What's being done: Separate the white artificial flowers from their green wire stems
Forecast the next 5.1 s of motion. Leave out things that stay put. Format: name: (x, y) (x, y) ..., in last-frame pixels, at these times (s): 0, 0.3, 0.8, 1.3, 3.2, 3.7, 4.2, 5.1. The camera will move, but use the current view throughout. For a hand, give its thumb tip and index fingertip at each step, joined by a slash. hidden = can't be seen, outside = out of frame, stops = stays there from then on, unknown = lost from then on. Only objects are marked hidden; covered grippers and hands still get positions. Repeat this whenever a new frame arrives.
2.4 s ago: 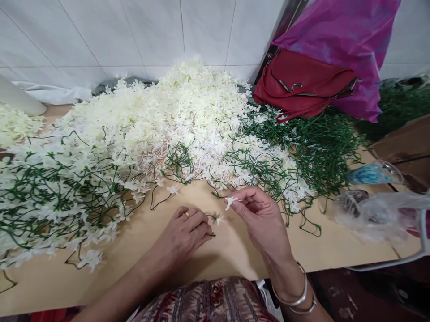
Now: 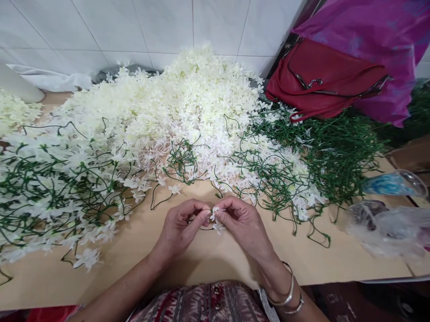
white artificial flower: (214, 213) (213, 212) (212, 204) (214, 204) hidden hidden hidden hidden
green wire stem with a white blossom: (207, 221) (207, 221) (203, 206) (207, 208) hidden hidden hidden hidden
small white artificial flower: hidden hidden hidden hidden hidden (207, 160) (199, 177) (191, 169)
left hand: (208, 211)/(210, 218) (208, 210)/(210, 217) (205, 207)/(204, 207) (206, 209)/(206, 208) (202, 194)/(210, 188) (210, 157)/(211, 158) (200, 178)/(198, 173) (191, 170)/(189, 168)
right hand: (214, 210)/(215, 213) (211, 209)/(213, 212) (222, 204)/(220, 204) (213, 211)/(212, 203) unknown

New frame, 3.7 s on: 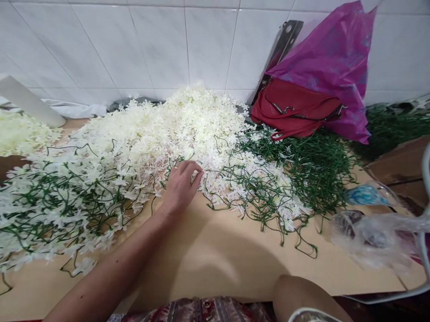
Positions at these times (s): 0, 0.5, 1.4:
small white artificial flower: (199, 174) (191, 189) (184, 182)
left hand: (201, 171)/(202, 172) (192, 190)/(191, 186) (184, 182)/(183, 181)

